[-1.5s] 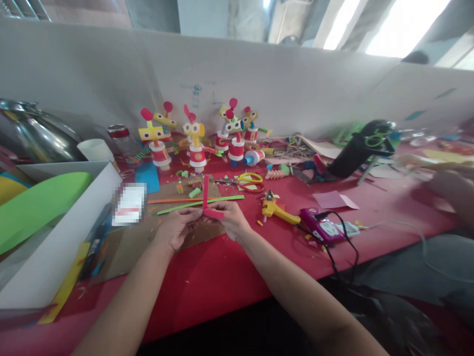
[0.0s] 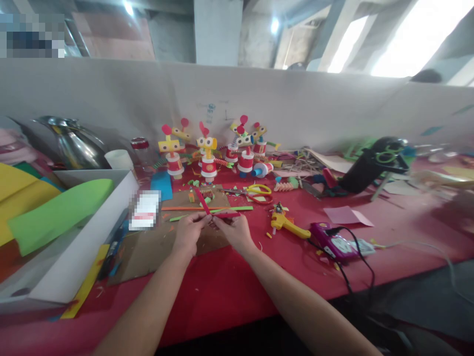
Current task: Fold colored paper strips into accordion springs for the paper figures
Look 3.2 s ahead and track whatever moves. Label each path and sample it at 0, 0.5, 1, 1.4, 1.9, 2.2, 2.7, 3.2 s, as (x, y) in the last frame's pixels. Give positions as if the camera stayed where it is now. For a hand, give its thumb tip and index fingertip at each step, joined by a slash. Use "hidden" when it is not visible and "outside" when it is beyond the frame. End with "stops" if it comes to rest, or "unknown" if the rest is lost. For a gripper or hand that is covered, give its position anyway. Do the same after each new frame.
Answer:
joined red paper strips: (210, 213) (198, 209) (212, 213) (195, 206) (198, 207) (196, 206) (197, 208) (210, 210)
left hand: (214, 215)/(212, 214) (203, 211)/(199, 213) (216, 218)/(212, 217) (196, 205)/(195, 210) (200, 210)/(197, 208) (197, 206)/(192, 207) (199, 208)/(193, 208) (209, 212)/(206, 212)
right hand: (214, 218)/(212, 218) (219, 214)/(221, 215) (217, 217)/(214, 216) (235, 202)/(231, 206) (213, 218)/(210, 225) (211, 215)/(211, 198) (226, 201)/(222, 207) (214, 213)/(211, 216)

